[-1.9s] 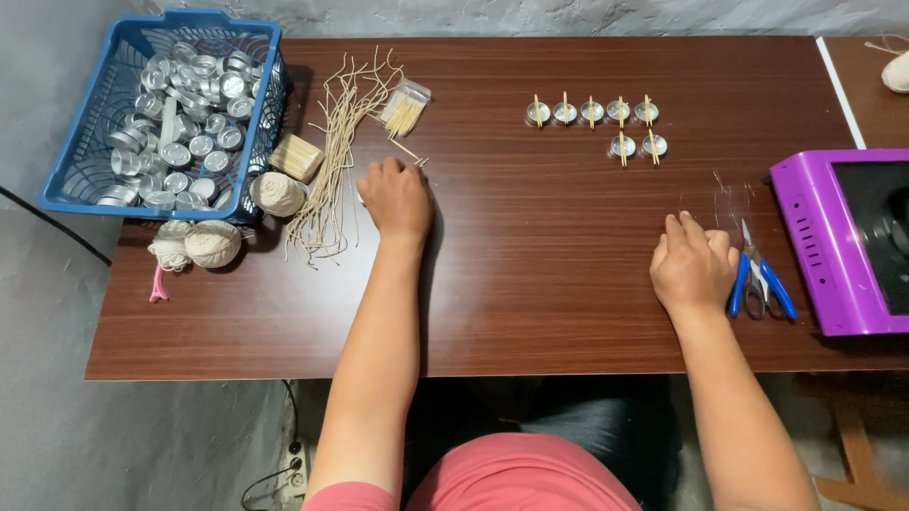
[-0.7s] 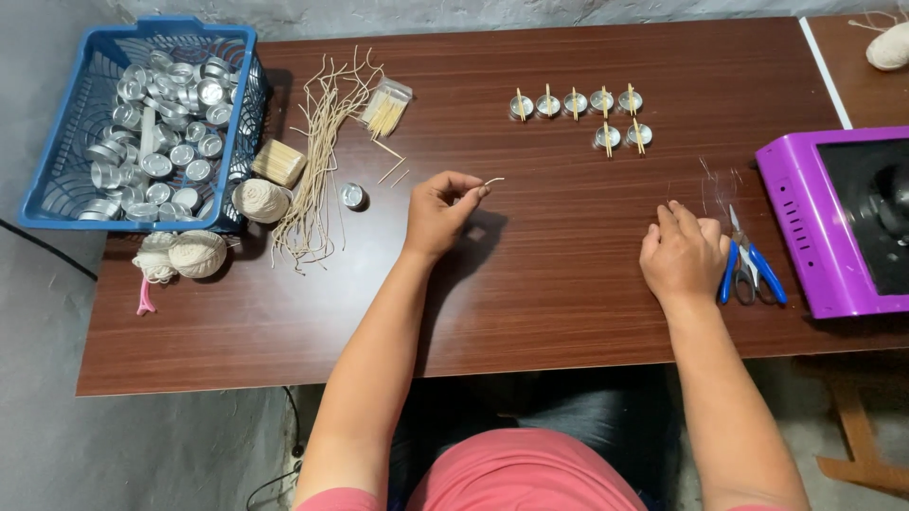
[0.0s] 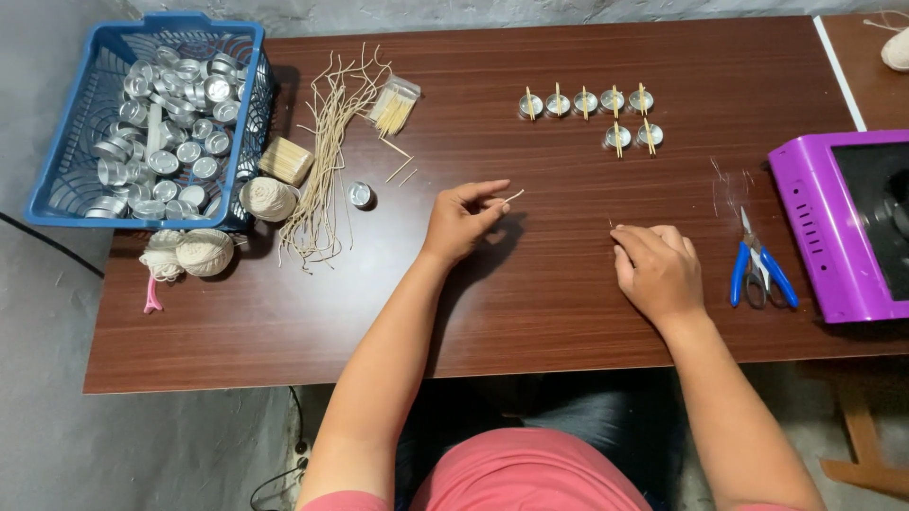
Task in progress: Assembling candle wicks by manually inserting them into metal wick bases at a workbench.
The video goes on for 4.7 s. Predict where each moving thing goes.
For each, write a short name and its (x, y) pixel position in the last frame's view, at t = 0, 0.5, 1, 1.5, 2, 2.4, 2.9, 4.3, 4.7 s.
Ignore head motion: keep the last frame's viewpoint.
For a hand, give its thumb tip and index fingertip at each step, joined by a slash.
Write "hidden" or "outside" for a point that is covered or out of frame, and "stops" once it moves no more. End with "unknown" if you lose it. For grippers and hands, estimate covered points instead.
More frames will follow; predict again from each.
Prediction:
pair of small wooden sticks: (399, 158) (399, 158) (399, 158) (399, 158) hidden hidden hidden (517, 193) (517, 190)
left hand: (508, 211)/(506, 185) (527, 216)/(527, 211) (505, 207)/(506, 205) (501, 190)/(503, 185) (389, 151)/(388, 151) (389, 147)/(384, 142) (387, 162)/(388, 163) (512, 196)/(511, 189) (517, 197)/(514, 188)
right hand: (619, 248)/(616, 237) (646, 220)/(641, 202) (503, 196)/(500, 192) (540, 172)/(534, 173) (524, 176)/(520, 176) (522, 176)/(517, 176) (519, 178)/(514, 178) (519, 183)/(514, 182) (516, 184)/(511, 184)

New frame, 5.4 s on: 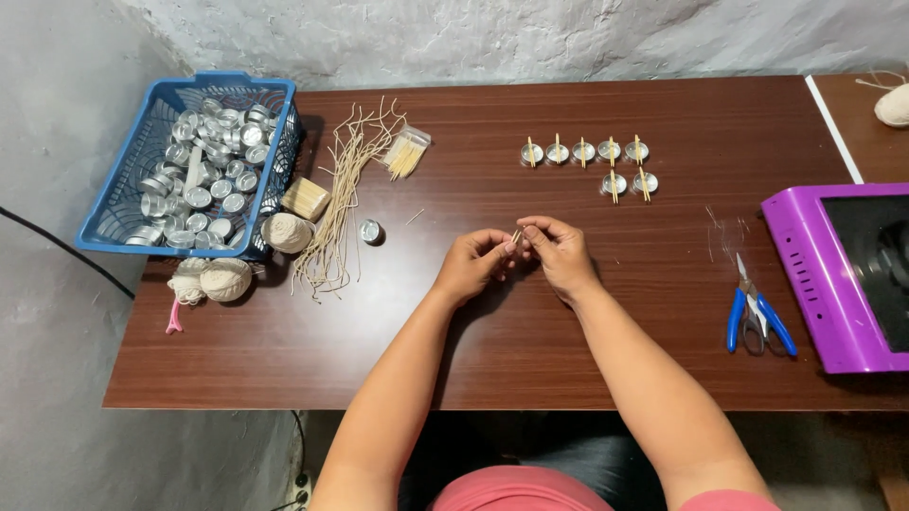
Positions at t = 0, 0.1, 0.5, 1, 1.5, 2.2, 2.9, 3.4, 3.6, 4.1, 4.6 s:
right hand: (528, 227)/(522, 222) (525, 228)/(519, 220) (518, 236)/(519, 220) (517, 242)/(520, 219) (518, 245)/(519, 218) (515, 244)/(514, 237) (512, 244)/(512, 242) (514, 243)/(514, 238) (518, 238)/(514, 236) (517, 247)/(512, 238) (519, 249)/(514, 238)

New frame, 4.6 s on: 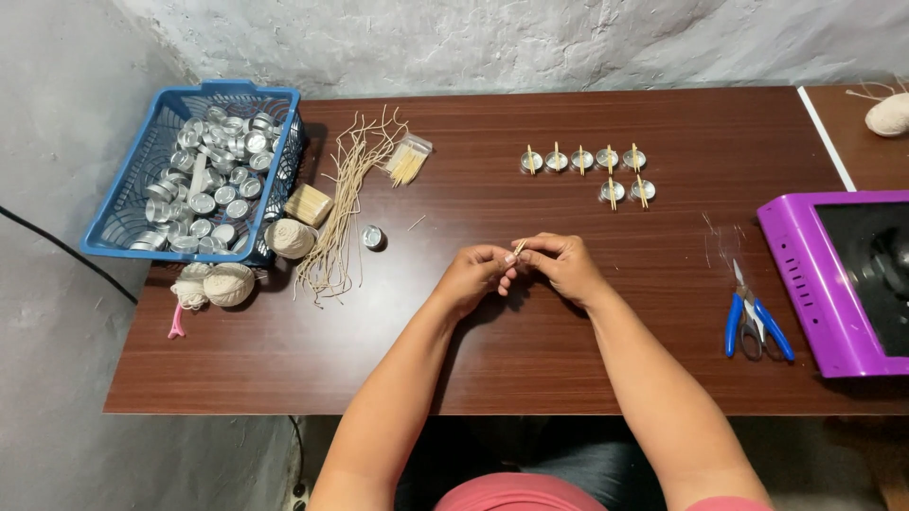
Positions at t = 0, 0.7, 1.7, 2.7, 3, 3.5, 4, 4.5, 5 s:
right hand: (518, 255)/(513, 244) (525, 247)/(520, 251) (523, 245)/(520, 249) (530, 244)/(526, 253) (529, 243)/(526, 250) (526, 249)/(521, 239) (527, 248)/(526, 229) stops

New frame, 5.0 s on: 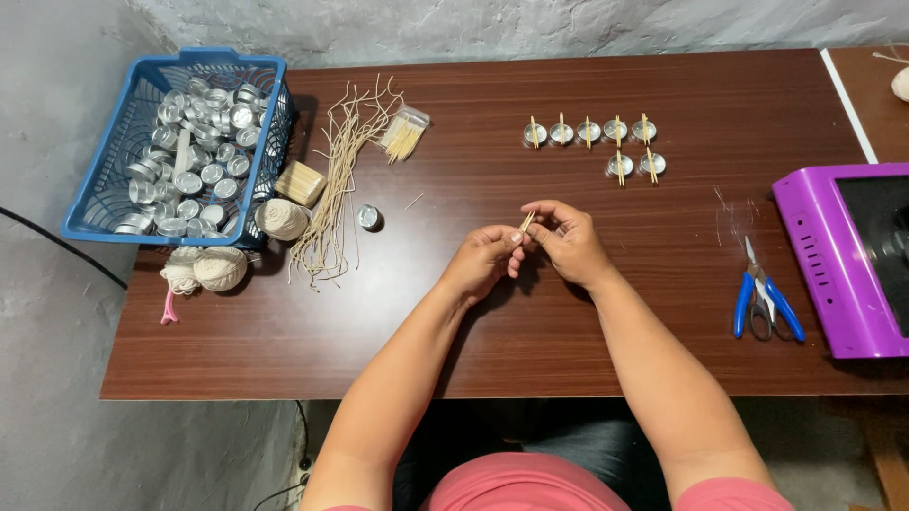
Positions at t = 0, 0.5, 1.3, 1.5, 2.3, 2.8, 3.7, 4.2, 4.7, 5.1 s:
short cream wick piece: (523, 229) (523, 229) (530, 237) (527, 236) (518, 231) (525, 233) (524, 231) (524, 230) (535, 239) (540, 251)
pair of small wooden sticks: (525, 224) (526, 225) (527, 236) (527, 234) (521, 225) (528, 226) (526, 225) (527, 225) (538, 234) (544, 246)
thin metal wire piece: (623, 246) (623, 246) (623, 246) (623, 246) hidden hidden hidden (612, 390) (624, 362) (552, 245)
left hand: (522, 234)/(526, 240) (524, 236)/(528, 239) (524, 240)/(530, 243) (527, 237)/(533, 240) (519, 237)/(528, 237) (525, 238)/(533, 241) (523, 237)/(531, 238) (525, 239)/(534, 242) (534, 245)/(541, 247) (537, 257)/(544, 259)
right hand: (527, 227)/(526, 207) (529, 225)/(523, 210) (532, 221)/(524, 224) (530, 221)/(523, 223) (537, 209)/(529, 199) (629, 251)/(623, 238) (620, 326)/(619, 301) (610, 397)/(618, 379) (622, 345)/(619, 341) (557, 230)/(543, 225)

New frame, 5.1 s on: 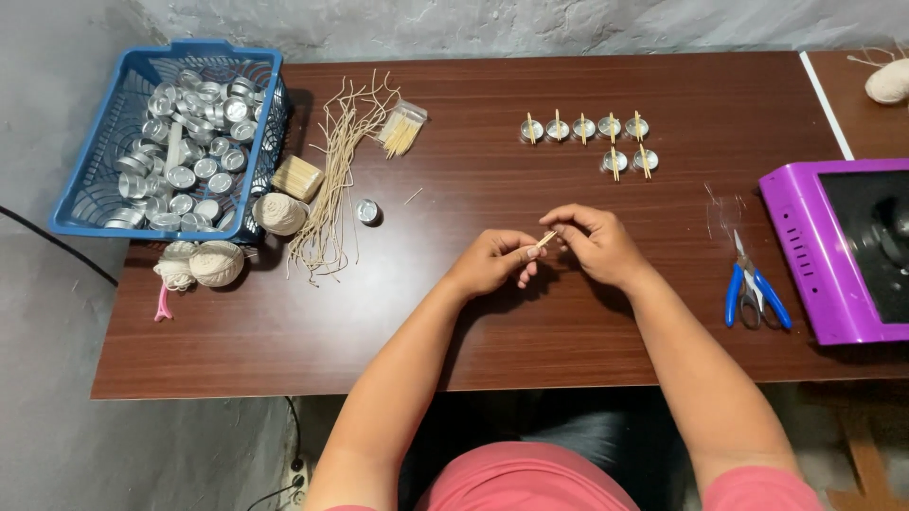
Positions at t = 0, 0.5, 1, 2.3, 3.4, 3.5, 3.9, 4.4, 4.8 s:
left hand: (537, 250)/(544, 252) (543, 255)/(550, 258) (543, 257)/(548, 260) (542, 257)/(545, 263) (536, 253)/(539, 245) (536, 253)/(540, 244) (536, 252)/(540, 245) (536, 246)/(539, 234) (537, 245)/(542, 237)
right hand: (557, 223)/(544, 218) (553, 242)/(542, 240) (556, 234)/(545, 247) (544, 254)/(540, 248) (547, 244)/(550, 243) (546, 242)/(551, 241) stops

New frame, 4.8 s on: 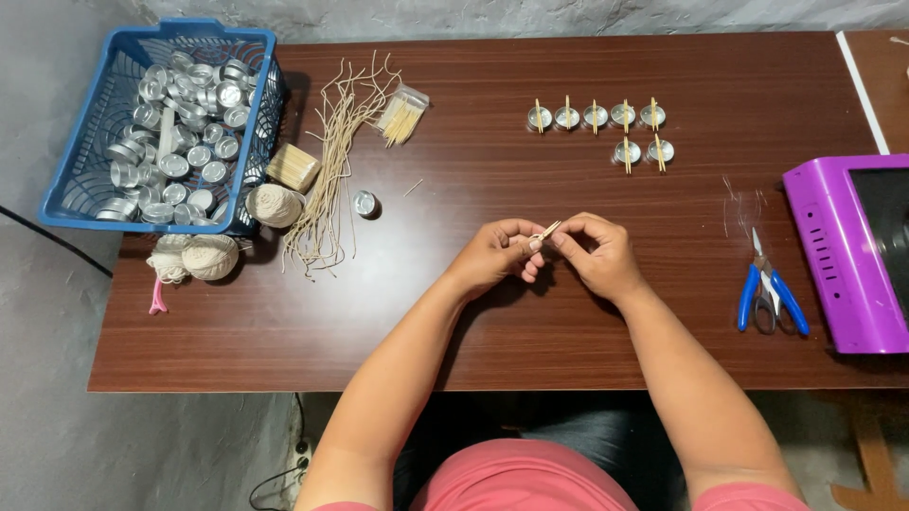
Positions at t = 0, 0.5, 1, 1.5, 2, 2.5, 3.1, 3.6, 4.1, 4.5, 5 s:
short cream wick piece: (537, 238) (539, 240) (533, 237) (538, 250) (557, 269) (546, 236) (536, 236) (547, 255) (549, 249) (550, 244) (551, 241)
pair of small wooden sticks: (548, 231) (549, 232) (543, 229) (539, 250) (562, 265) (548, 232) (536, 236) (549, 255) (572, 260) (560, 245) (557, 239)
left hand: (541, 243)/(546, 233) (542, 245)/(550, 235) (537, 236)/(538, 231) (530, 251)/(528, 250) (542, 270)/(539, 267) (538, 238)/(544, 233) (527, 240)/(530, 235) (532, 255)/(533, 253) (548, 266)/(558, 259) (539, 251)/(545, 243) (531, 244)/(542, 239)
right hand: (554, 235)/(554, 235) (551, 236)/(553, 233) (549, 235)/(548, 235) (548, 240)/(547, 245) (557, 253)/(555, 258) (549, 236)/(546, 240) (554, 231)/(544, 236) (551, 244)/(547, 250) (566, 252)/(558, 262) (557, 247)/(550, 252) (566, 242)/(554, 223)

